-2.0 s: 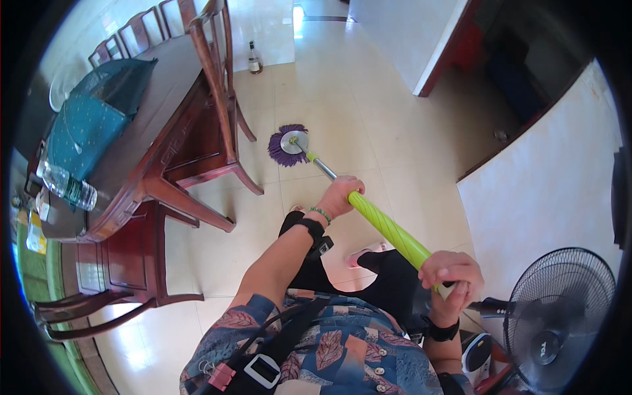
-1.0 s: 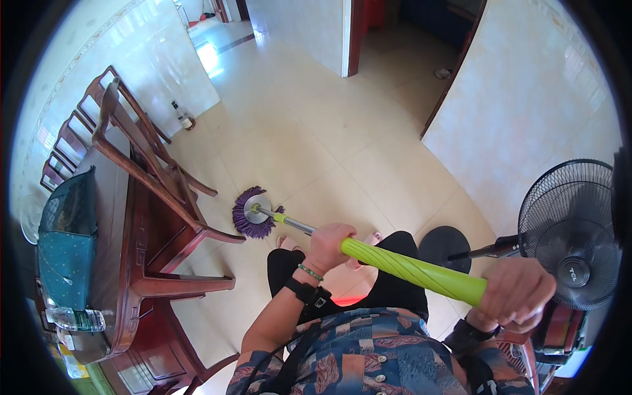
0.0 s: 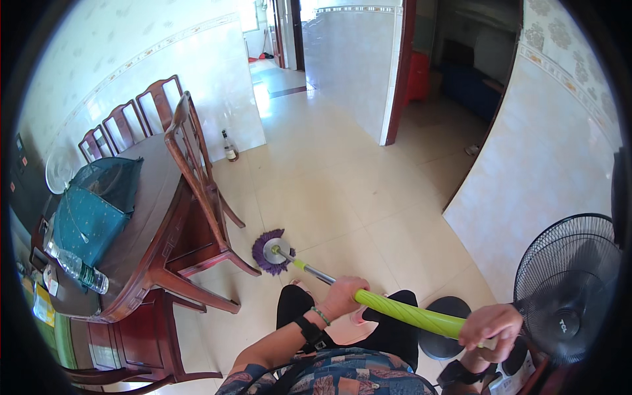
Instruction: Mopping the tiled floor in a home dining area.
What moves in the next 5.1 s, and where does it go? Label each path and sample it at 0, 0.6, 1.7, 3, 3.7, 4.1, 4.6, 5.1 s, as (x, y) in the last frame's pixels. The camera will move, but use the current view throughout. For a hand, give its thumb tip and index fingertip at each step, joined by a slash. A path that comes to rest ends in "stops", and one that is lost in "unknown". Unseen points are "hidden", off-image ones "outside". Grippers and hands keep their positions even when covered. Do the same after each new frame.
spin mop with green handle and purple head: (326, 278) (332, 282) (302, 267) (292, 258) (367, 290) (368, 281) (345, 274) (363, 277)
left hand: (363, 296)/(365, 292) (375, 306)/(377, 297) (347, 277)/(344, 273) (333, 264)/(330, 260) (415, 309)/(418, 305) (417, 305)/(423, 297) (393, 294)/(396, 288) (391, 302)/(394, 296)
right hand: (500, 330)/(485, 336) (523, 350)/(520, 345) (458, 323)/(451, 313) (426, 302)/(410, 303) (552, 363)/(554, 360) unknown

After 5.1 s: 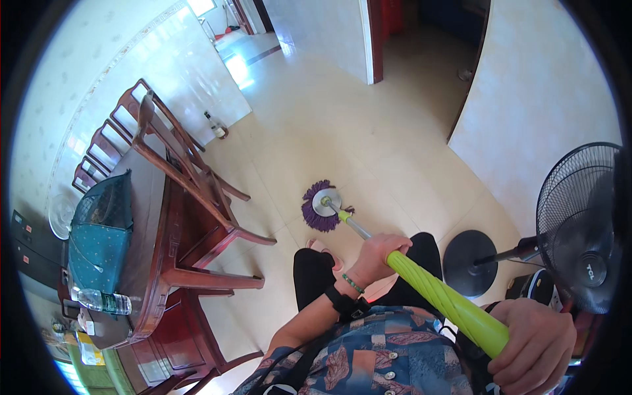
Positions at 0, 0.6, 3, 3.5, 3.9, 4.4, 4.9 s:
spin mop with green handle and purple head: (363, 234) (363, 239) (410, 226) (416, 226) (384, 220) (354, 214) (365, 239)
left hand: (405, 252)/(407, 245) (405, 258)/(407, 251) (482, 333)/(495, 315) (478, 323)/(484, 319) (461, 322)/(478, 313) (399, 243)/(402, 222) (382, 230)/(375, 225)

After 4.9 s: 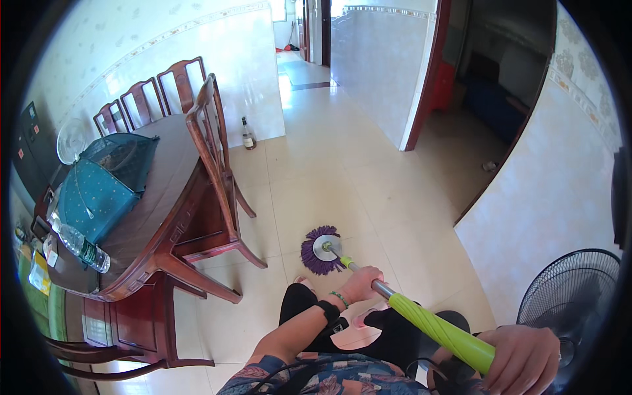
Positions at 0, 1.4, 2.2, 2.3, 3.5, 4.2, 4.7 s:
spin mop with green handle and purple head: (382, 290) (387, 308) (399, 307) (400, 307) (384, 288) (372, 263) (381, 288)
left hand: (384, 288)/(379, 282) (392, 307)/(391, 304) (397, 308)/(398, 304) (398, 308)/(398, 305) (420, 323)/(421, 314) (394, 287)/(393, 283) (407, 321)/(411, 315)
right hand: outside outside outside outside outside (487, 357)/(470, 361) outside/(523, 387)

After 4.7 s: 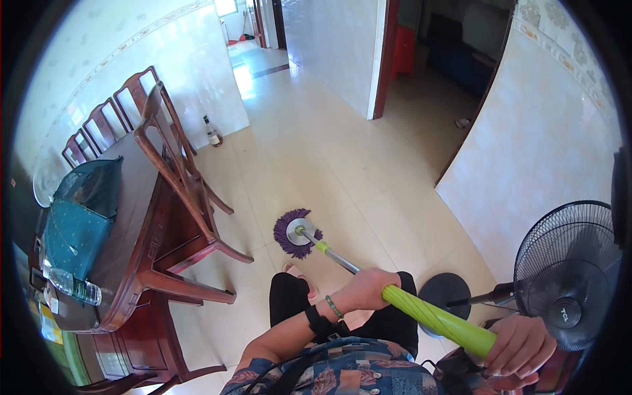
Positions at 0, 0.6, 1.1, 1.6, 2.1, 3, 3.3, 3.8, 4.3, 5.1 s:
spin mop with green handle and purple head: (351, 268) (332, 232) (336, 239) (325, 244) (323, 245) (315, 246) (314, 246) (313, 242) (345, 270) (296, 220)
left hand: (393, 296)/(395, 290) (364, 250)/(359, 246) (351, 257)/(346, 254) (353, 258)/(348, 256) (349, 261)/(344, 259) (351, 261)/(347, 259) (353, 263)/(347, 259) (349, 258)/(347, 253) (383, 290)/(385, 285) (323, 238)/(321, 235)
right hand: (519, 387)/(525, 367) (480, 318)/(457, 313) (438, 338)/(418, 339) (439, 348)/(418, 344) (429, 356)/(406, 354) (432, 360)/(410, 353) (429, 358)/(410, 352) (426, 335)/(402, 336) (515, 381)/(513, 376) (369, 288)/(363, 283)

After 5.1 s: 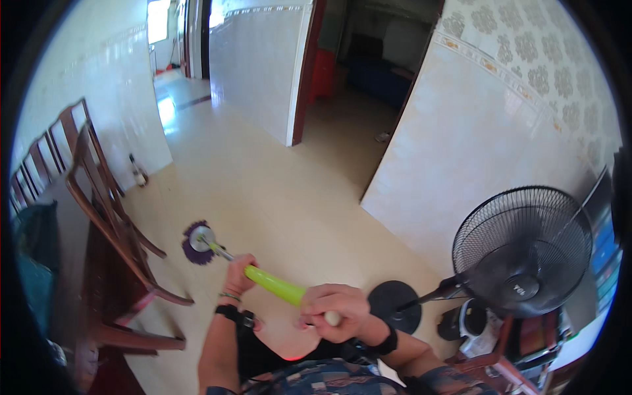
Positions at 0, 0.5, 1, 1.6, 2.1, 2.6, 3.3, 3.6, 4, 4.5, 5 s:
spin mop with green handle and purple head: (229, 258) (239, 264) (288, 291) (293, 289) (196, 255) (203, 261) (295, 269) (309, 273) (269, 317) (211, 349) (265, 346)
left hand: (258, 270)/(255, 267) (268, 276)/(265, 273) (332, 304)/(328, 298) (342, 300)/(335, 294) (221, 263)/(217, 260) (228, 270)/(224, 266) (265, 290)/(263, 289) (273, 302)/(270, 301) (234, 351)/(232, 346) (203, 361)/(198, 360) (226, 273)/(227, 262)
right hand: (316, 311)/(309, 308) (340, 312)/(328, 300) (490, 306)/(485, 292) (517, 285)/(509, 297) (254, 308)/(236, 305) (276, 320)/(256, 321) unknown

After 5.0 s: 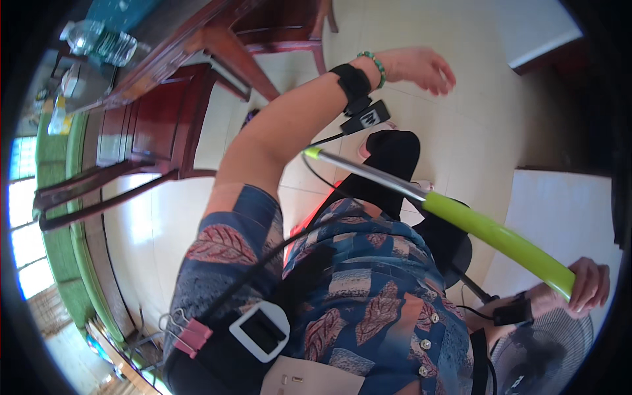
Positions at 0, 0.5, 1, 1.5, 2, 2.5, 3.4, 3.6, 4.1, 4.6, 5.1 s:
spin mop with green handle and purple head: (395, 184) (379, 195) (370, 215) (362, 210) stops
left hand: (445, 93)/(447, 86) (408, 62)/(407, 64) (436, 116)/(432, 115) (410, 128)/(411, 129) (381, 141)/(384, 141) (340, 166)/(346, 166) (360, 157)/(362, 155) (378, 174)/(382, 171) (360, 172)/(360, 170) (357, 168)/(359, 166) (358, 167)/(361, 167)

